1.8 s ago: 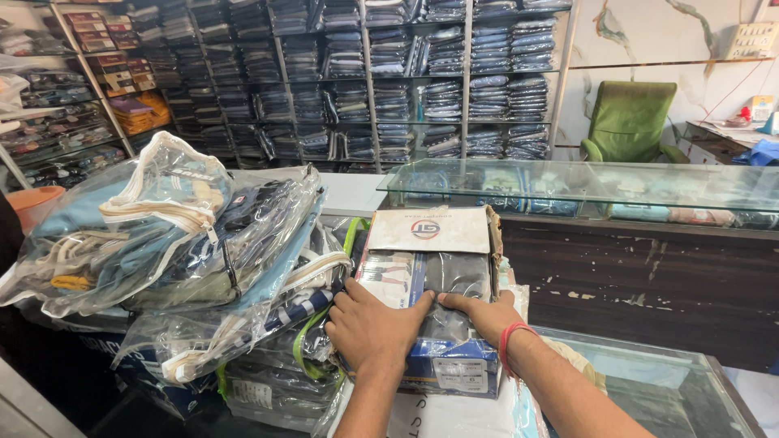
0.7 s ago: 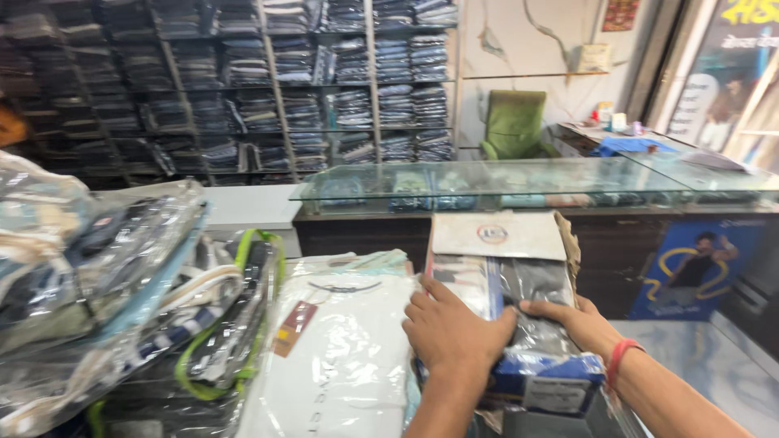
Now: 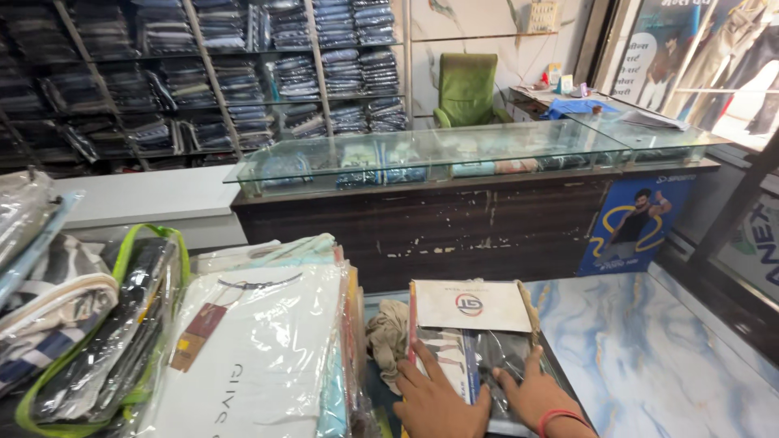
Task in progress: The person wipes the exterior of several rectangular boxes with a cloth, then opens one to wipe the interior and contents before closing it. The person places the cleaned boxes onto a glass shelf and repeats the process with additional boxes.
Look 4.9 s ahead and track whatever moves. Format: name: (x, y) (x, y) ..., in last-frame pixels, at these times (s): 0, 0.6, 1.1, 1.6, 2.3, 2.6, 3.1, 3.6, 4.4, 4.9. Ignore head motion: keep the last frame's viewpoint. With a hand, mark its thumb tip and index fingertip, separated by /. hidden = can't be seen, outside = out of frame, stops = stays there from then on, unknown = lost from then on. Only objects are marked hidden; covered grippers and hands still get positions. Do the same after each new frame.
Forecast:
cardboard garment box with GT logo: (475, 359) (473, 367) (472, 364) (471, 364) (465, 339) (469, 336) (458, 346) (461, 332) (452, 330) (463, 335)
beige wiping cloth: (386, 337) (386, 337) (386, 337) (386, 337) (384, 316) (380, 303) (491, 305) (467, 288) (429, 333) (443, 360)
left hand: (487, 389)/(407, 343) (479, 385)/(433, 338) (478, 382)/(431, 335) (481, 380)/(433, 334) (484, 373)/(435, 326) (483, 371)/(437, 327) (477, 364)/(428, 323) (475, 386)/(417, 330) (461, 375)/(396, 333) (404, 353)/(381, 318)
right hand: (499, 374)/(545, 348) (489, 370)/(518, 337) (490, 368)/(517, 336) (490, 368)/(512, 339) (373, 363)/(372, 330) (371, 315)/(377, 315) (491, 251)/(487, 243) (447, 291)/(450, 288) (448, 350)/(426, 330) (449, 406)/(426, 356)

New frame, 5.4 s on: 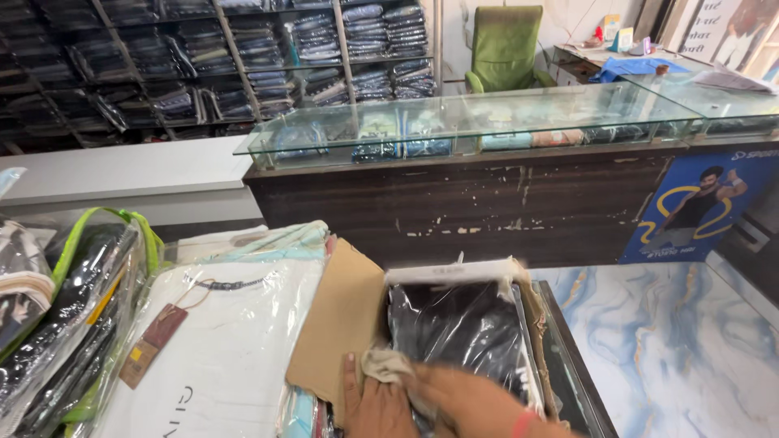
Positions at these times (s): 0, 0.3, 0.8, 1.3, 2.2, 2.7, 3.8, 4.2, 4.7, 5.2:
cardboard garment box with GT logo: (453, 347) (452, 341) (462, 349) (458, 347) (457, 345) (462, 334) (470, 327) (473, 321) (461, 329) (458, 329)
beige wiping cloth: (396, 371) (434, 346) (426, 432) outside (480, 377) (412, 333) (453, 369) (454, 342) (454, 377) (468, 264)
left hand: (436, 398)/(397, 339) (428, 409)/(399, 362) (409, 401)/(399, 363) (399, 398)/(402, 367) (464, 379)/(406, 367) (439, 383)/(415, 370) (388, 364)/(379, 322) (401, 362)/(382, 317) (393, 370)/(373, 319) (423, 365)/(383, 325)
right hand: (435, 391)/(397, 363) (476, 363)/(456, 340) outside outside (461, 325)/(441, 298) (414, 291)/(423, 253) (437, 331)/(427, 299) (449, 343)/(454, 287) (446, 373)/(431, 342) (466, 299)/(471, 270)

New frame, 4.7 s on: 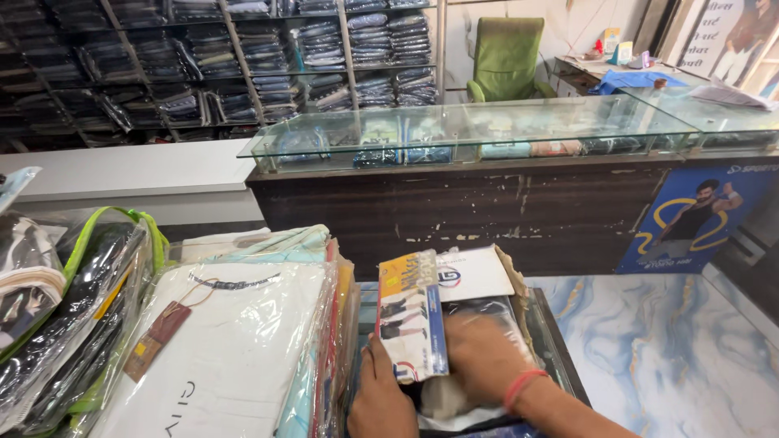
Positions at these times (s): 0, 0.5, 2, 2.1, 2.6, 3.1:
beige wiping cloth: (448, 389) (466, 278) (508, 345) (508, 364) (403, 305) (387, 332)
left hand: (388, 381)/(369, 329) (418, 376)/(379, 335) (384, 393)/(373, 342) (394, 388)/(376, 336) (421, 370)/(396, 343) (406, 370)/(389, 346)
right hand: (441, 385)/(426, 354) (462, 312)/(467, 283) (514, 368)/(509, 337) (494, 383)/(500, 348) (427, 352)/(418, 322) (410, 357)/(403, 325)

